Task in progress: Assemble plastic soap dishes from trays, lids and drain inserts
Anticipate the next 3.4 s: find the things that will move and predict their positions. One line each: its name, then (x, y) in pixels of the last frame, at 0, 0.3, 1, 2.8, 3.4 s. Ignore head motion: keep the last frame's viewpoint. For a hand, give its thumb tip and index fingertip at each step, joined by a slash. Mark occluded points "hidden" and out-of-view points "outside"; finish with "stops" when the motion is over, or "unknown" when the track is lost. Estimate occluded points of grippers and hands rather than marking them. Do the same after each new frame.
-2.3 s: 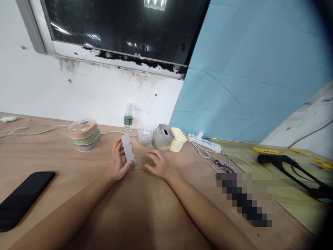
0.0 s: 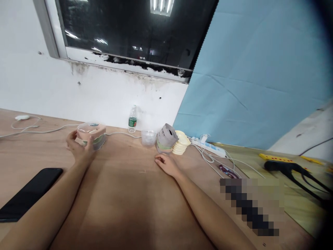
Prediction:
pink soap dish tray: (92, 133) (113, 149) (127, 153) (132, 149) (165, 125)
clear plastic lid: (90, 128) (116, 145) (139, 167) (149, 134) (149, 134)
left hand: (92, 137)/(74, 131) (111, 146)/(107, 136) (131, 161)/(129, 144) unknown
right hand: (157, 160)/(155, 159) (157, 160)/(155, 159) (143, 174)/(141, 160) (137, 157)/(136, 151) (169, 137)/(171, 134)

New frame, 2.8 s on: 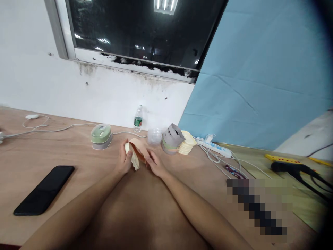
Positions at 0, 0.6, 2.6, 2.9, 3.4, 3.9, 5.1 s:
pink soap dish tray: (139, 149) (173, 125) (180, 130) stops
cream drain insert: hidden (136, 157) (139, 156) (157, 142) (200, 135) (191, 137) (192, 137)
green soap dish tray: (101, 135) (101, 135) (101, 135) (101, 135) (101, 135) (103, 134) (148, 165)
clear plastic lid: (100, 131) (100, 131) (100, 131) (100, 131) (100, 131) (101, 131) (143, 154)
right hand: (146, 156)/(143, 150) (177, 137)/(179, 134) (146, 171)/(146, 166) (167, 150)/(167, 149) (209, 139)/(209, 140) (194, 141)/(197, 138) (157, 164)/(159, 150)

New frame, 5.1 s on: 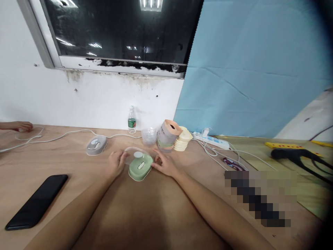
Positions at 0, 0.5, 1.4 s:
clear plastic lid: (135, 156) (140, 117) (150, 130)
left hand: (127, 154)/(128, 155) (135, 123)/(131, 118) (148, 172)/(142, 155)
right hand: (152, 165)/(152, 150) (152, 164)/(151, 153) (149, 168)/(149, 157)

